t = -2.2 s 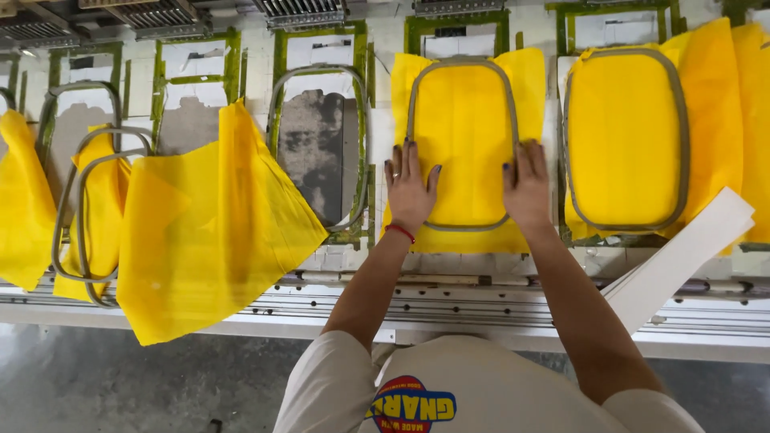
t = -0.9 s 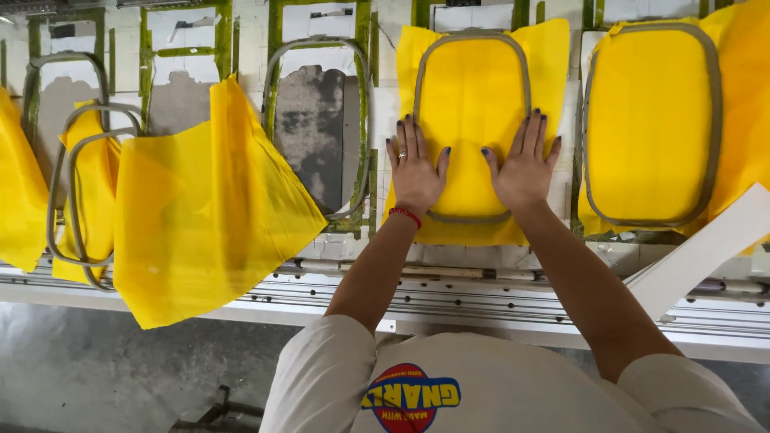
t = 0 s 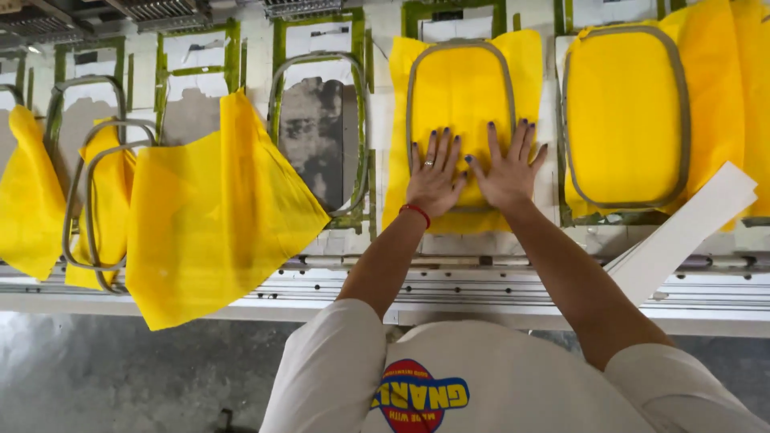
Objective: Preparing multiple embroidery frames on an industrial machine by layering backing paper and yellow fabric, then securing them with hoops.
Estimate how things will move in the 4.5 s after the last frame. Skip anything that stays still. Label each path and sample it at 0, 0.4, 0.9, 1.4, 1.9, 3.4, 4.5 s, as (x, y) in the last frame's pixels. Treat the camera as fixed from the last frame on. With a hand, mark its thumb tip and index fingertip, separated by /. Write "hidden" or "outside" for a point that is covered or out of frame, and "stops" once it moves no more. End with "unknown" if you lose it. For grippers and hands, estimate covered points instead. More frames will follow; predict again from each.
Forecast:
left hand: (465, 173)/(460, 137) (467, 172)/(462, 136) (414, 109)/(382, 76) (423, 96)/(423, 101) (424, 93)/(421, 95) (415, 143)/(400, 139) (414, 136)/(416, 143)
right hand: (469, 155)/(489, 122) (467, 156)/(482, 122) (477, 155)/(489, 124) (474, 151)/(489, 124) (484, 144)/(498, 117) (511, 141)/(537, 109) (517, 127)/(521, 132)

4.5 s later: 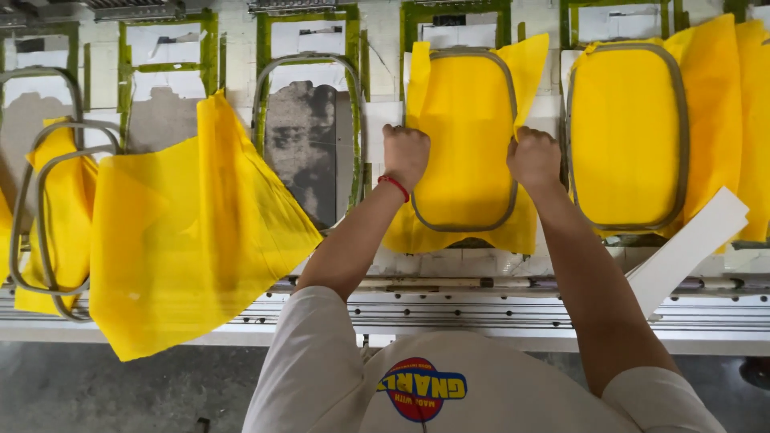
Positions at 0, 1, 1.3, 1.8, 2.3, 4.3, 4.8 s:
large yellow fabric piece: (195, 235) (195, 235) (195, 235) (182, 221) (39, 217) (60, 203) (60, 203)
left hand: (409, 147)/(411, 155) (431, 256)/(415, 220) (340, 284)/(305, 257) (134, 232)/(124, 218) outside (409, 383)/(420, 380) (362, 381)/(371, 377)
right hand: (516, 141)/(520, 147) (470, 268)/(460, 239) (470, 278)/(462, 251) (406, 268)/(407, 245) (417, 298)/(423, 275) unknown

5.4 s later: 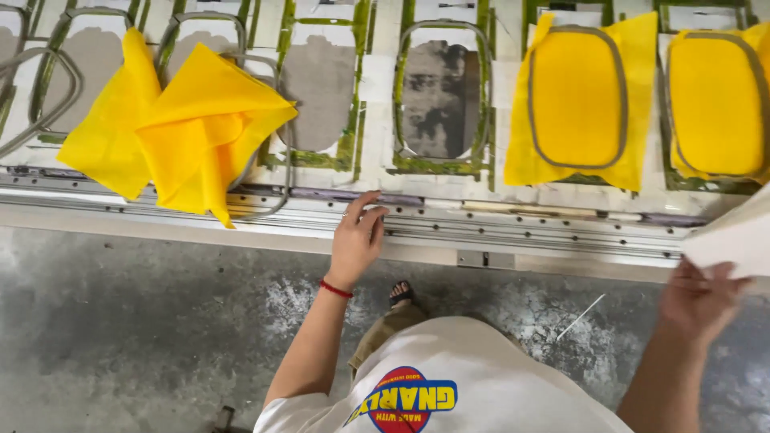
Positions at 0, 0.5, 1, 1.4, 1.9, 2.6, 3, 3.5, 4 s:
white backing paper sheet: (736, 238) (599, 184) (611, 187) (611, 186) (619, 188) (401, 117) (436, 62) (418, 84) (417, 67)
white backing paper sheet: (736, 238) (604, 188) (615, 193) (613, 196) (619, 198) (401, 118) (301, 98) (285, 149) (359, 108)
white backing paper sheet: (740, 241) (617, 167) (614, 159) stops
left hand: (381, 217)/(388, 209) (381, 213)/(389, 206) (414, 166)/(420, 145) (482, 106)/(486, 89) (420, 88)/(430, 78) (392, 159)/(392, 155) (327, 168)/(321, 171) (304, 193)/(291, 190) (358, 172)/(350, 162)
right hand: (718, 261)/(745, 267) (611, 257)/(629, 246) (646, 256)/(655, 254) (633, 259)/(647, 249) (647, 247)/(661, 237) (466, 163)/(458, 155) (440, 128)/(449, 122) (437, 121)/(451, 106) (436, 141)/(427, 128)

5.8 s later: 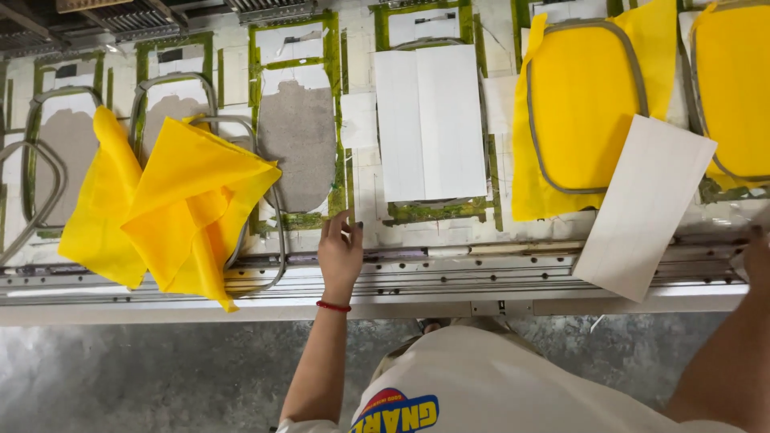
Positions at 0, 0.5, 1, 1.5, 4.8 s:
narrow white paper strip: hidden hidden (737, 182) (694, 142) (408, 127)
left hand: (357, 227)/(350, 211) (366, 226)/(363, 212) (401, 231)/(402, 216) (451, 245)/(457, 232) (361, 239)/(362, 228)

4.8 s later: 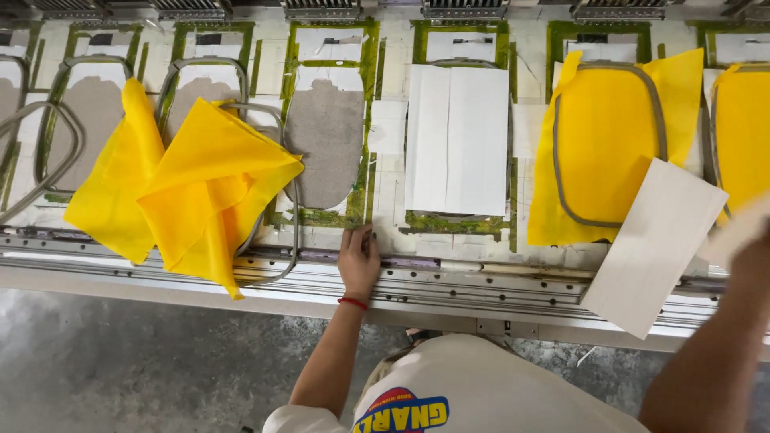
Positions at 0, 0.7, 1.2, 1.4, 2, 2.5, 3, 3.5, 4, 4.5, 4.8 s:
narrow white paper strip: (738, 233) (483, 133) (480, 135) (480, 135) (481, 131) (482, 129) (480, 131) (480, 132) (483, 139) stops
left hand: (370, 238)/(372, 228) (372, 238)/(373, 229) (371, 238)/(373, 228) (371, 237)/(373, 229) (393, 237)/(391, 218) (463, 209)/(450, 185) (462, 210)/(449, 186) (465, 208)/(449, 186) (426, 216)/(413, 195) (292, 207)/(280, 185) (271, 193)/(259, 174)
right hand: (759, 214)/(755, 213) (491, 169)/(497, 154) (496, 169)/(498, 155) (496, 167)/(499, 155) (463, 195)/(457, 172) (465, 199)/(461, 175) (468, 202)/(464, 179) (468, 203)/(464, 179) (468, 204)/(460, 180) (472, 211)/(466, 180) (455, 249)/(453, 220)

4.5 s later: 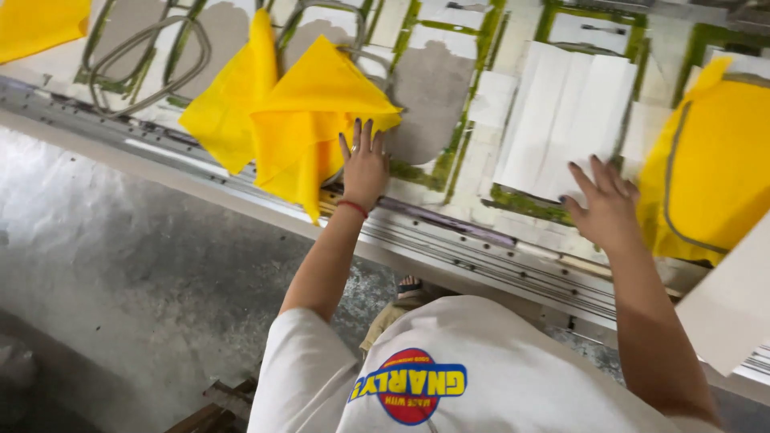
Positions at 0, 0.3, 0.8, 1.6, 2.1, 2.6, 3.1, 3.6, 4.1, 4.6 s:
large yellow fabric piece: (315, 118) (316, 114) (312, 117) (305, 139) (314, 144) (320, 148) (360, 166) (369, 171) (361, 177) (354, 164)
left hand: (386, 155)/(382, 131) (368, 139)/(362, 118) (359, 119)/(362, 115) (376, 194)/(374, 198) (324, 194)/(335, 200) (371, 228)/(383, 214) (390, 203)/(398, 180) (383, 194)/(383, 182) (346, 168)/(346, 157) (277, 121)/(285, 122)
right hand: (566, 199)/(570, 166) (539, 232)/(546, 202) (513, 255)/(518, 229) (387, 213)/(373, 165) (413, 204)/(395, 192) (401, 197)/(403, 193) (411, 223)/(420, 202) (400, 241)/(411, 215) (380, 255)/(398, 231) (408, 232)/(411, 210)

